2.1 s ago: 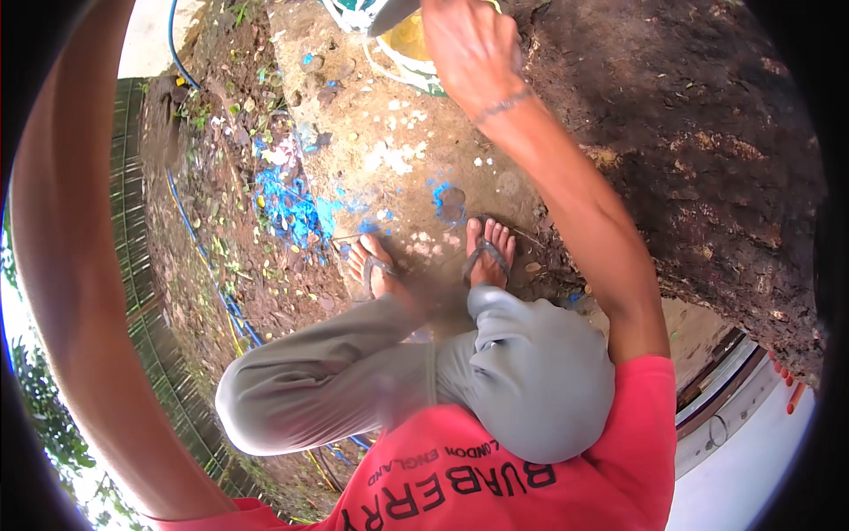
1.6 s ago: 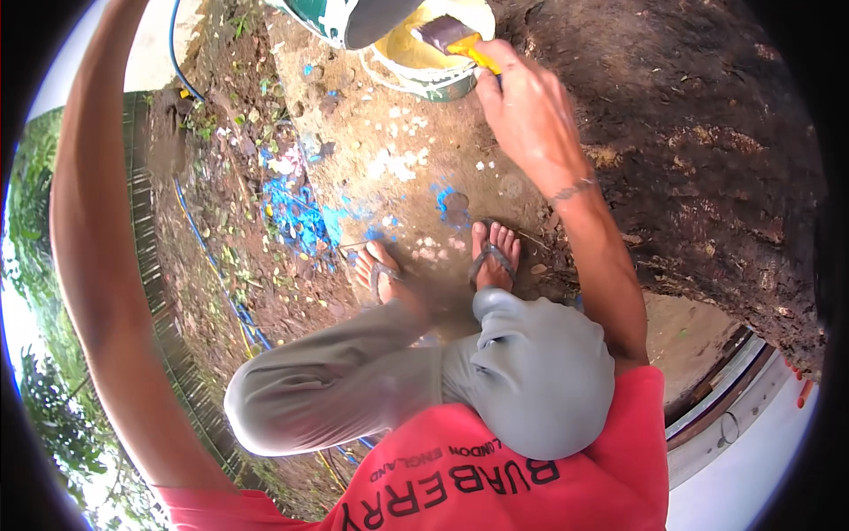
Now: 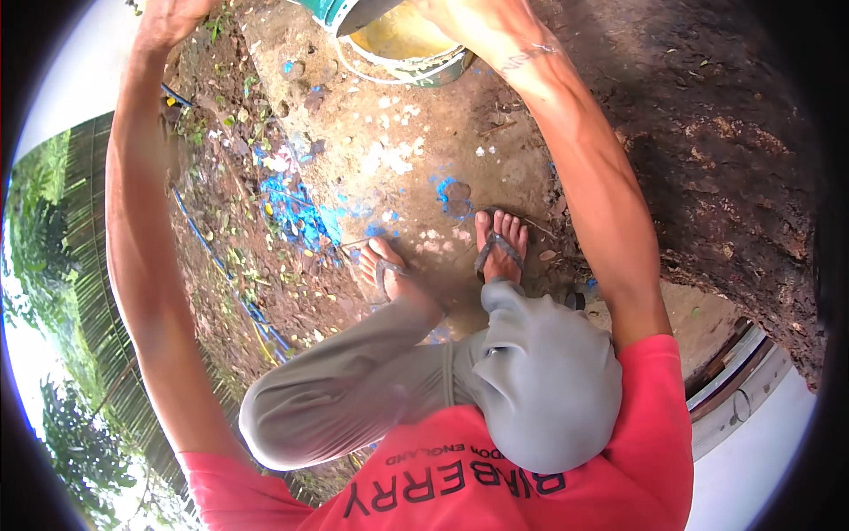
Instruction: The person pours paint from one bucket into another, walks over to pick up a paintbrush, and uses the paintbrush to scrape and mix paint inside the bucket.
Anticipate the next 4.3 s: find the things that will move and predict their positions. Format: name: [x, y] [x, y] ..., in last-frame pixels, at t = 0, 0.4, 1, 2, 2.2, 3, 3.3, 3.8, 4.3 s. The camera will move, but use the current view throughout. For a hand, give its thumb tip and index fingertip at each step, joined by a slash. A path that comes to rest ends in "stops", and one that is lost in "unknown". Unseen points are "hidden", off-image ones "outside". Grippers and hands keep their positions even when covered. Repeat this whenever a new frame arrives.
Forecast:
green and yellow paint bucket with grey-white interior: [340, 8] [331, 6] [312, 5] [273, 5] outside [308, 8] outside outside outside
paintbrush with yellow handle: hidden [442, 9] [450, 21] outside outside outside hidden hidden hidden
right hand: outside [443, 3]/outside [483, 59]/[476, 35] [554, 21]/outside outside outside outside outside outside

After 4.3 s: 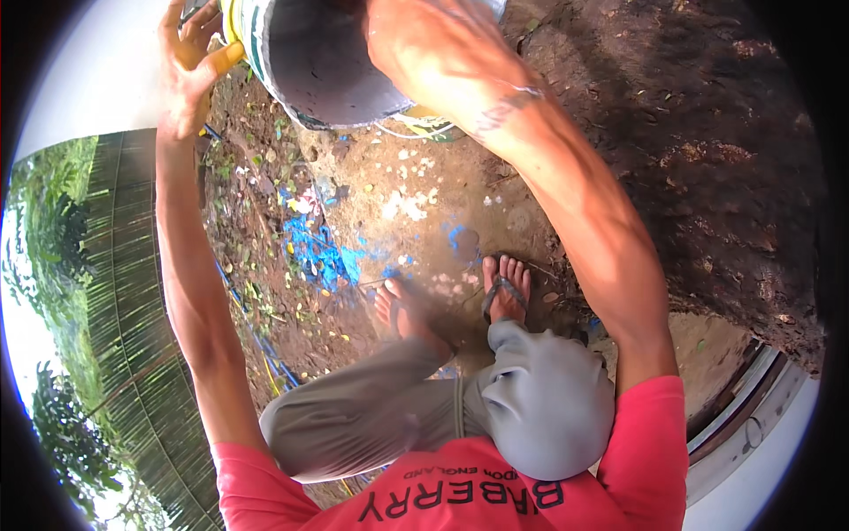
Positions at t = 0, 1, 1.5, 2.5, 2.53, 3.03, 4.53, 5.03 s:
green and yellow paint bucket with grey-white interior: [325, 50] [323, 58] [337, 50] [384, 53] [382, 54] [387, 56] [328, 23] [366, 27]
paintbrush with yellow handle: hidden hidden hidden hidden hidden [469, 105] [408, 43] [433, 45]
right hand: [386, 20]/[395, 43] [370, 9]/[382, 17] [398, 12]/[400, 14] [459, 73]/[452, 62] [449, 69]/[447, 60] [499, 129]/[483, 109] [428, 46]/[412, 34] [452, 67]/[429, 53]

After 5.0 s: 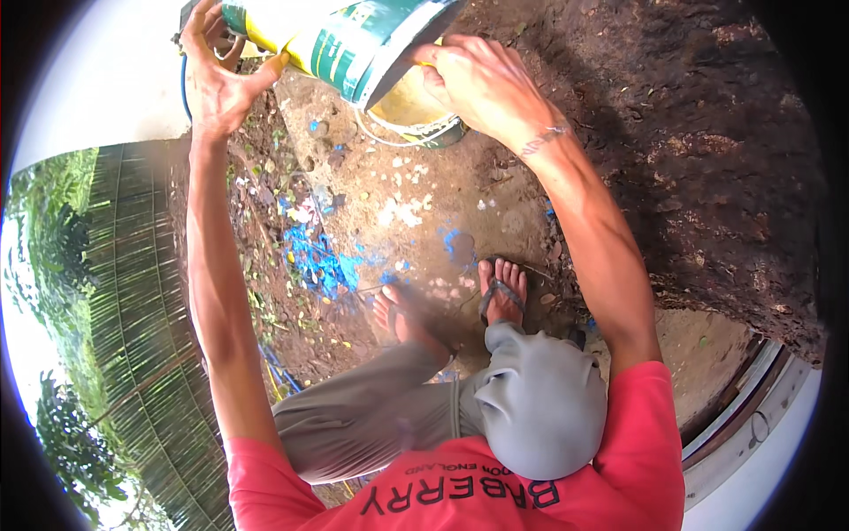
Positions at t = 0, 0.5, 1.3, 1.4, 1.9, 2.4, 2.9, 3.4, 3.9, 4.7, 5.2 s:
green and yellow paint bucket with grey-white interior: [352, 40] [306, 50] [324, 52] [345, 55] [341, 59] [335, 62] [321, 63] [324, 55] [328, 63] [293, 58] [253, 123]
paintbrush with yellow handle: [417, 54] [437, 61] [408, 54] [446, 90] [401, 50] [445, 79] [437, 74] [412, 68] [437, 87] [462, 106] [462, 108]
left hand: [291, 51]/outside [242, 27]/outside [262, 12]/outside [277, 20]/outside [279, 11]/outside [280, 15]/outside [261, 28]/outside [272, 27]/outside [269, 38]/outside [244, 98]/[177, 76] [259, 193]/[268, 167]
right hand: [435, 75]/[413, 62] [496, 99]/[463, 59] [437, 83]/[424, 65] [469, 119]/[461, 100] [400, 75]/[395, 60] [471, 112]/[454, 78] [459, 115]/[445, 76] [439, 95]/[430, 63] [464, 107]/[459, 89] [490, 125]/[480, 103] [494, 127]/[485, 103]

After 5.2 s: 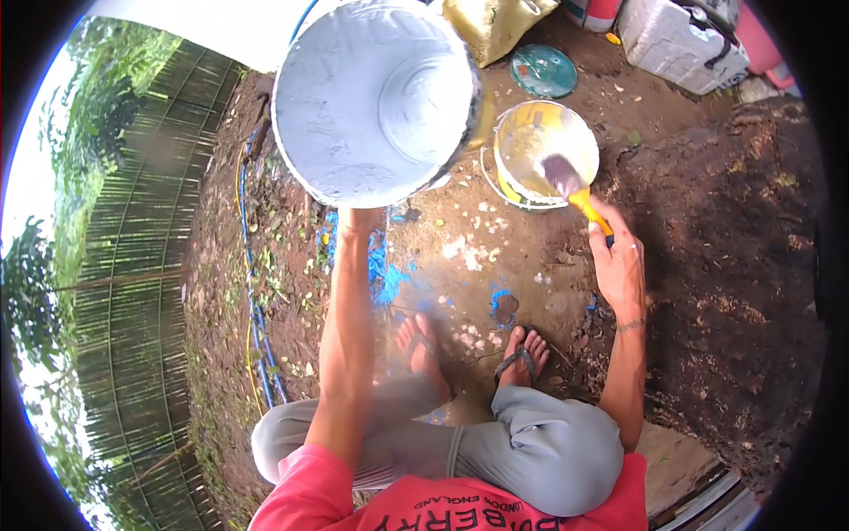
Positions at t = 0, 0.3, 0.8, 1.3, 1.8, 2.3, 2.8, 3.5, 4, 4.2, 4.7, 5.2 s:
green and yellow paint bucket with grey-white interior: [375, 104] [424, 98] [464, 89] [495, 105] [467, 95] [480, 92] [458, 89] [435, 73] [477, 82] [494, 83] [476, 68] [436, 71]
paintbrush with yellow handle: [578, 196] [640, 171] [464, 83] [503, 80] [541, 115] [479, 64] [584, 80] [621, 224] [492, 74] [471, 59] [505, 36] [586, 171]
left hand: [351, 174]/[368, 152] [369, 163]/[380, 145] [409, 147]/[366, 110] [436, 152]/[397, 102] [412, 149]/[382, 117] [427, 153]/[391, 113] [410, 153]/[379, 123] [392, 141]/[369, 121] [446, 149]/[380, 114] [456, 152]/[390, 109] [448, 141]/[399, 110] [401, 144]/[360, 125]
right hand: [597, 226]/[597, 201] [648, 218]/[652, 187] [485, 89]/[505, 111] [556, 102]/[539, 109] [588, 138]/[568, 142] [509, 74]/[492, 88] [651, 133]/[615, 116] [645, 256]/[633, 231] [502, 74]/[493, 91] [490, 69]/[470, 70] [537, 62]/[510, 67] [616, 196]/[603, 170]

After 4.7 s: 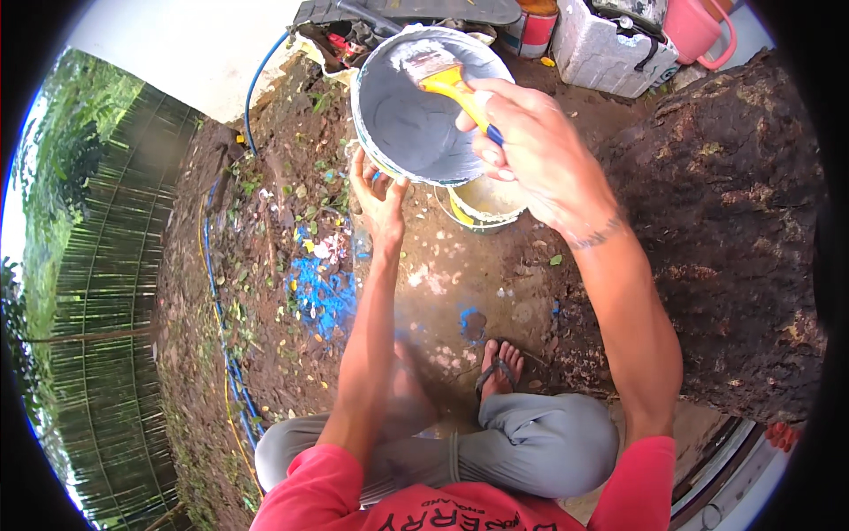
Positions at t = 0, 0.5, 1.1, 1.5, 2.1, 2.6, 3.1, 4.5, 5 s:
green and yellow paint bucket with grey-white interior: [424, 109] [389, 115] [396, 118] [402, 119] [404, 118] [404, 122] [380, 118] [472, 142] [473, 142]
paintbrush with yellow handle: [448, 82] [528, 186] [520, 133] [416, 104] [475, 123] [505, 115] [539, 179] [451, 102] [459, 102]
left hand: [404, 177]/[359, 153] [363, 183]/[324, 170] [378, 180]/[320, 164] [398, 182]/[330, 164] [394, 178]/[329, 163] [392, 180]/[317, 156] [359, 180]/[300, 166] [421, 179]/[356, 128] [428, 184]/[362, 130]
right hand: [474, 101]/[453, 107] [557, 203]/[543, 183] [559, 157]/[534, 140] [415, 115]/[423, 118] [489, 153]/[494, 160] [513, 135]/[521, 148] [556, 200]/[556, 191] [471, 138]/[482, 137] [469, 146]/[470, 134]

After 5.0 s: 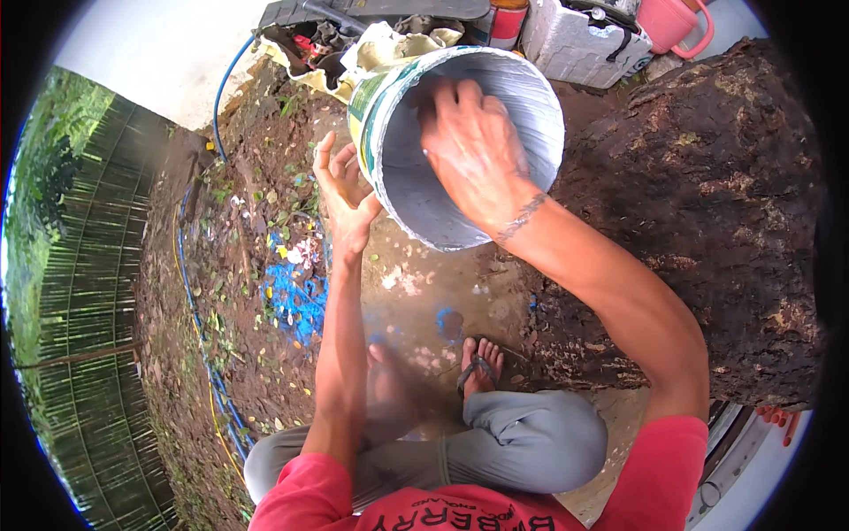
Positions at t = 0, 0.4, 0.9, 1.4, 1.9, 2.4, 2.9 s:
green and yellow paint bucket with grey-white interior: [440, 141] [429, 139] [415, 126] [326, 123] [357, 115] [400, 148] [410, 156]
paintbrush with yellow handle: [424, 101] [427, 116] [430, 139] [514, 175] [526, 227] [406, 139] [403, 147]
left hand: [395, 187]/[326, 134] [387, 189]/[318, 136] [390, 188]/[310, 138] [302, 188]/[248, 180] [325, 185]/[274, 168] [348, 188]/[321, 157] [351, 171]/[298, 146]
right hand: [435, 146]/[436, 133] [456, 153]/[455, 155] [424, 119]/[413, 140] [542, 195]/[526, 178] [552, 253]/[540, 226] [443, 157]/[415, 133] [441, 153]/[418, 142]

